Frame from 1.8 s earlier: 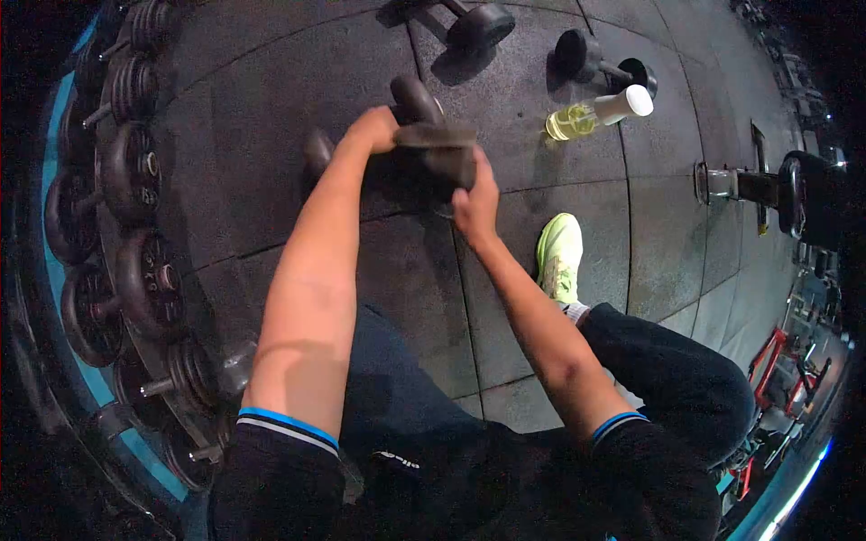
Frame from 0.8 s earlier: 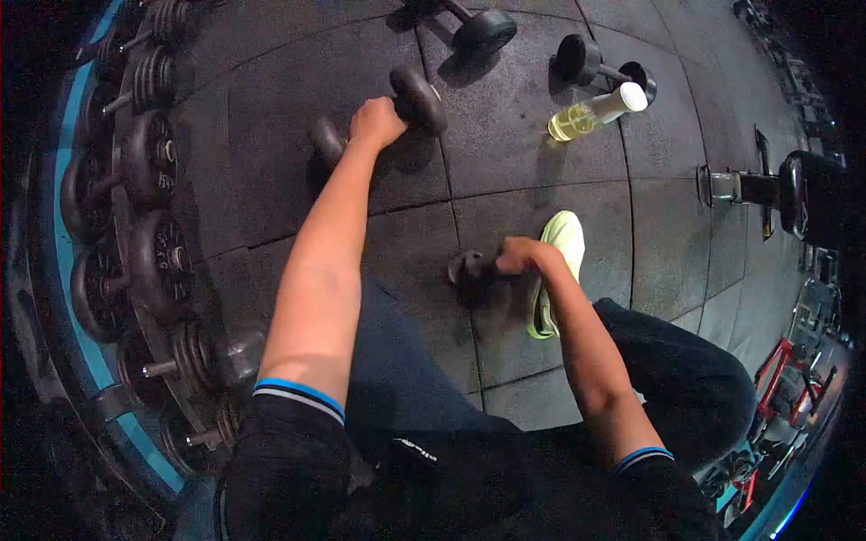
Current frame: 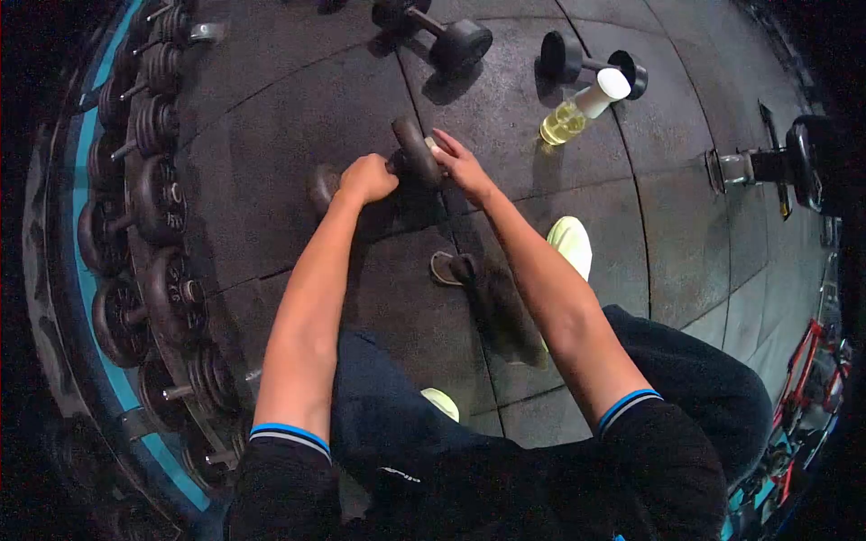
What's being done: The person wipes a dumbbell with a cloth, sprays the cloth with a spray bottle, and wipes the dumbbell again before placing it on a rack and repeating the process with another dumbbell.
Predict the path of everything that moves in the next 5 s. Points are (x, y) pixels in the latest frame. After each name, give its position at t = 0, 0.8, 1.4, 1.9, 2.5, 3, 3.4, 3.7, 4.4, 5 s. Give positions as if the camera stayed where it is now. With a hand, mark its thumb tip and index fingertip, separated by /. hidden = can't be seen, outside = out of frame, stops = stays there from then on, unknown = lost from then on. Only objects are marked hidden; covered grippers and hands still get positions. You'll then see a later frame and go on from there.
black plate dumbbell: (375, 172) (381, 182) (375, 181) (366, 181) (367, 182) (380, 181) (386, 199) (389, 213) (387, 185) (387, 195)
dark olive cloth: (495, 304) (495, 304) (495, 304) (335, 151) (481, 269) (506, 256) stops
left hand: (390, 177)/(385, 173) (394, 188)/(390, 182) (391, 198)/(378, 172) (321, 176)/(310, 163) (339, 172)/(336, 147) (450, 154)/(411, 154) (443, 183)/(409, 188) (369, 182)/(374, 194) (352, 170)/(352, 164) (356, 177)/(334, 167)
right hand: (433, 147)/(428, 132) (441, 149)/(441, 163) (461, 184)/(486, 191) (330, 174)/(342, 144) (488, 223)/(498, 218) (451, 180)/(419, 193) (443, 206)/(428, 204) (416, 206)/(402, 214) (428, 179)/(427, 175) (419, 192)/(427, 191)

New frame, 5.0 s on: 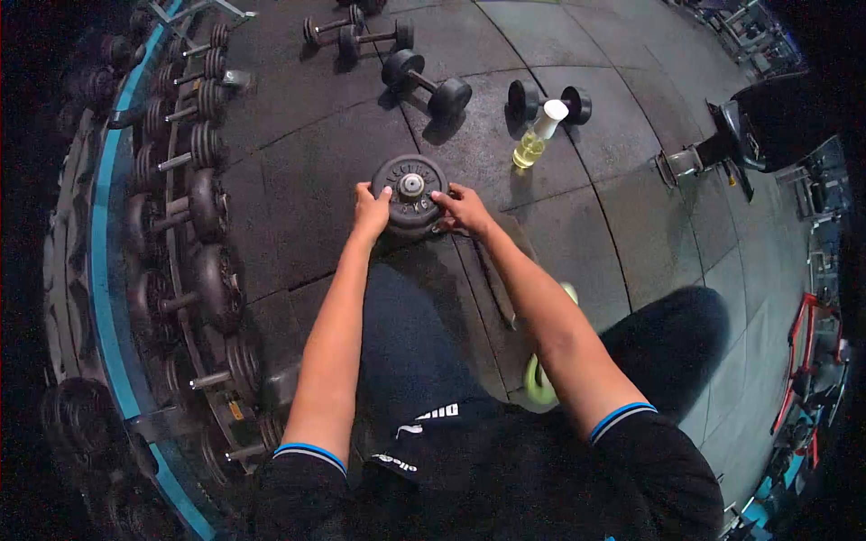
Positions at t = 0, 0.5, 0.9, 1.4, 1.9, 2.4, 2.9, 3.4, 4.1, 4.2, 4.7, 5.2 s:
white-capped spray bottle with yellow liquid: (539, 135) (539, 135) (539, 135) (539, 135) (539, 135) (537, 133) (498, 184) (490, 195) (491, 184) (497, 173) (522, 138) (526, 138)
left hand: (386, 188)/(368, 183) (371, 204)/(351, 208) (391, 168)/(367, 158) (374, 198)/(352, 179) (385, 207)/(357, 183) (383, 206)/(355, 185) (384, 216)/(359, 213) (411, 304)/(396, 298) (412, 300)/(398, 294) (411, 302)/(397, 295) (396, 288)/(386, 278) (390, 274)/(376, 265)
right hand: (432, 193)/(437, 196) (414, 193)/(430, 187) (416, 192)/(431, 192) (412, 186)/(420, 191) (535, 137)/(565, 130) (536, 111)/(549, 105) (480, 167)/(466, 156) (464, 180)/(458, 176) (472, 166)/(466, 154) (482, 153)/(475, 143) (514, 122)/(529, 100) (486, 220)/(498, 206)

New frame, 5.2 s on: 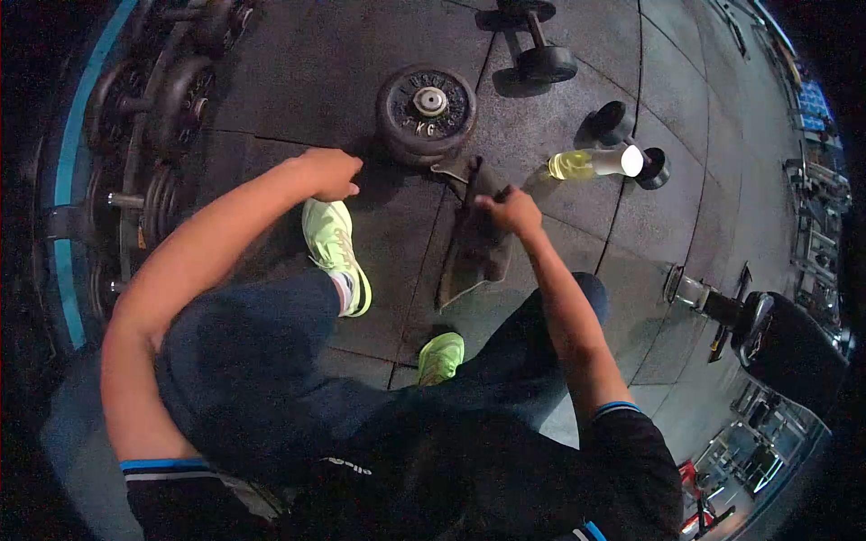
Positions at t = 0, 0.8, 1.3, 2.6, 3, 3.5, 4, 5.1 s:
dark olive cloth: (475, 235) (433, 199) (456, 193) (417, 103) (417, 87) (406, 90) (405, 99) (445, 94)
left hand: (355, 192)/(349, 172) (424, 206)/(422, 206) (407, 224)/(392, 204) (427, 95)/(431, 80) (409, 60)/(425, 62) (393, 65)/(398, 80) (388, 88)/(397, 71) (397, 76)/(397, 91)
right hand: (491, 199)/(512, 195) (459, 242)/(462, 214) (497, 229)/(488, 209) (426, 144)/(468, 97) (429, 109)/(459, 72) (421, 142)/(453, 102) (403, 60)/(420, 64) (465, 67)/(470, 66)

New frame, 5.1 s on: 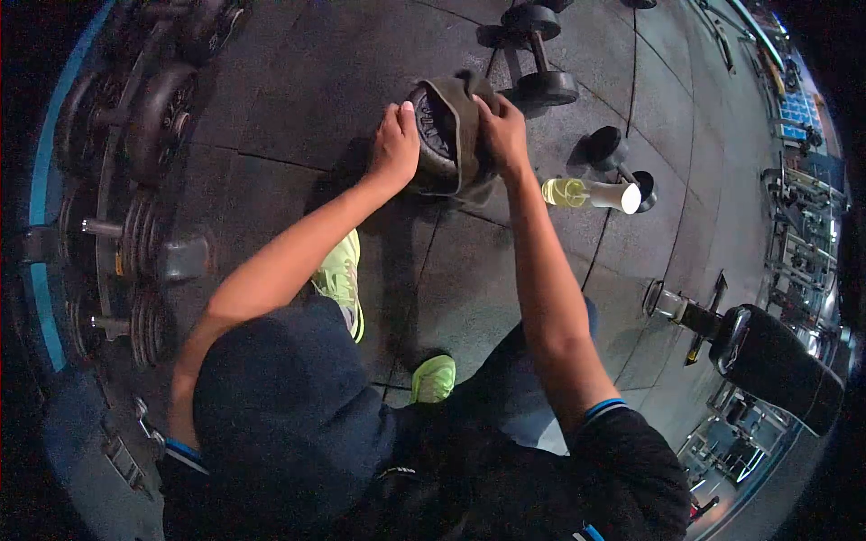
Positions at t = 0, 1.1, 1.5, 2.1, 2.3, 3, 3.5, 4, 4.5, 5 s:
black plate dumbbell: (438, 138) (430, 152) (448, 151) (440, 149) (443, 145) (445, 154) (452, 152) (455, 158) (451, 153) (446, 147)
dark olive cloth: (467, 135) (435, 142) (523, 244) (472, 136) (463, 177) (472, 175) (463, 124) (466, 120) (449, 88) (461, 81)
left hand: (408, 104)/(404, 119) (393, 146)/(405, 141) (395, 118)/(400, 127) (402, 106)/(401, 126) (403, 106)/(402, 125) (409, 114)/(407, 121) (412, 142)/(417, 135) (419, 136)/(424, 124) (413, 129)/(418, 111) (410, 107)/(408, 112)
right hand: (477, 96)/(480, 93) (450, 235)/(433, 209) (569, 230)/(552, 225) (456, 193)/(480, 149) (444, 236)/(454, 186) (461, 231)/(474, 200) (449, 170)/(453, 136) (488, 136)/(483, 110) (461, 94)/(458, 78) (481, 99)/(471, 85)

